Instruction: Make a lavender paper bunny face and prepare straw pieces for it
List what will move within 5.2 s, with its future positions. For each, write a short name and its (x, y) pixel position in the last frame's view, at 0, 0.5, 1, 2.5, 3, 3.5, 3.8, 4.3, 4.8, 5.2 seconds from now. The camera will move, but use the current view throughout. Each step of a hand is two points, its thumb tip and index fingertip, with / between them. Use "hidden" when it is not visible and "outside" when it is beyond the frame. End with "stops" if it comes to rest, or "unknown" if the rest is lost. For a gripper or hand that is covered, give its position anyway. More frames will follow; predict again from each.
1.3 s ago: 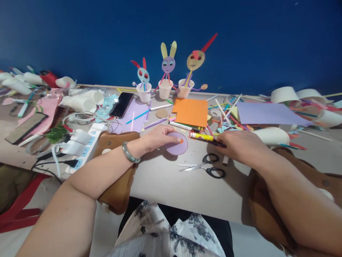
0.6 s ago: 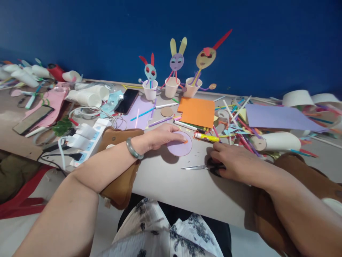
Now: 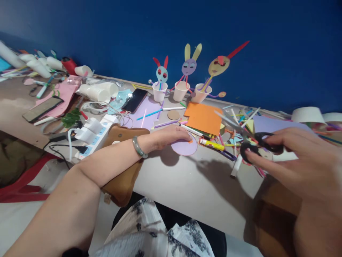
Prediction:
lavender paper face circle: (185, 145) (185, 147) (184, 148) (188, 141) (188, 141) (188, 145) (193, 155) (197, 151) stops
black-handled scissors: (247, 136) (221, 153) (221, 153) (225, 179) (226, 180) (227, 181) stops
left hand: (193, 139)/(188, 142) (194, 141)/(193, 143) (196, 142)/(194, 144) (194, 135)/(192, 135) (194, 138)/(193, 139) (195, 143)/(190, 145) (199, 153)/(191, 153) (198, 151)/(188, 151) (199, 151)/(187, 152) (199, 151)/(185, 151)
right hand: (245, 146)/(258, 146) (224, 155)/(235, 153) (223, 155)/(233, 155) (225, 174)/(239, 174) unknown

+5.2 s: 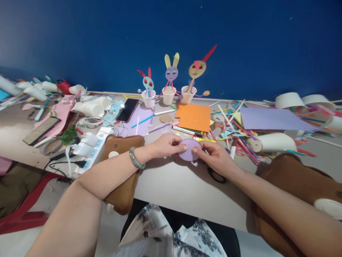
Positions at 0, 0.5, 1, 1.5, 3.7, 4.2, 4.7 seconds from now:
lavender paper face circle: (189, 150) (190, 148) (190, 148) (188, 151) (171, 168) (173, 165) (174, 167)
left hand: (190, 149)/(177, 151) (189, 144)/(178, 148) (187, 130)/(180, 147) (186, 145)/(177, 148) (172, 154)/(180, 147) (173, 151)/(181, 143) (173, 143)/(178, 141)

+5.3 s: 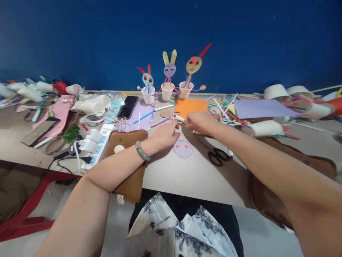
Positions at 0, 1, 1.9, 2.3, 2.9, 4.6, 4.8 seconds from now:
white marker with black tip: (182, 121) (206, 121) (215, 133) (232, 138) (242, 141) hidden (206, 129)
black marker cap: hidden (221, 111) hidden hidden hidden hidden (167, 135)
left hand: (178, 133)/(178, 129) (196, 130)/(189, 137) (202, 142)/(191, 149) (211, 144)/(192, 154) (215, 144)/(196, 158) (167, 137)/(170, 136) (187, 163)/(187, 156)
right hand: (188, 123)/(189, 123) (196, 123)/(196, 129) (209, 128)/(207, 137) (222, 133)/(220, 137) (231, 134)/(231, 139) unknown

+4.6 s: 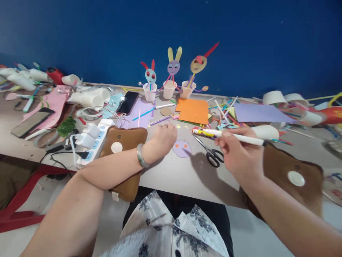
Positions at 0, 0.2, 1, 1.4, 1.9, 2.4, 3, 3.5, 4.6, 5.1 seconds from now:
lavender paper face circle: (182, 148) (179, 145) (185, 144) (184, 143) (188, 142) (187, 139) stops
white marker with black tip: hidden (209, 130) (203, 131) (205, 132) (209, 136) (211, 145) (204, 146) stops
left hand: (168, 136)/(170, 136) (187, 163)/(187, 156) (192, 176)/(191, 159) (193, 181)/(187, 157) (196, 184)/(190, 155) (194, 182)/(188, 153) stops

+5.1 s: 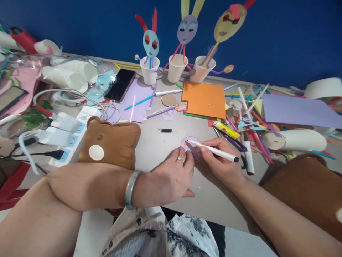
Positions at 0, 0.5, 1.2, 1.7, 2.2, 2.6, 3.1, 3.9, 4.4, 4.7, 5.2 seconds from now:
white marker with black tip: (213, 151) (213, 150) (214, 152) (230, 150) (222, 152) (222, 151) (224, 150) (223, 151) (224, 151) (227, 151) (229, 151)
right hand: (201, 147)/(201, 147) (201, 146)/(202, 147) (202, 147)/(203, 150) (214, 144)/(216, 145) (208, 146)/(211, 150) (208, 146)/(210, 150) (210, 144)/(212, 148) (209, 145)/(212, 149) (210, 145)/(214, 150) (213, 145)/(216, 149) (214, 144)/(217, 149)

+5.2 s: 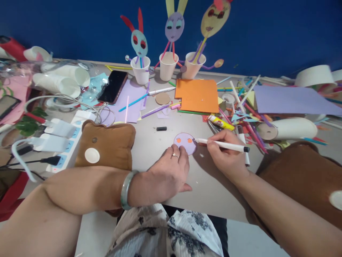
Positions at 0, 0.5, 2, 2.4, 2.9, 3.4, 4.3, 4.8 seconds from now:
white marker with black tip: (222, 145) (225, 148) (208, 149) (208, 149) (207, 149) stops
right hand: (208, 138)/(211, 144) (210, 141)/(212, 142) (197, 147)/(198, 145) stops

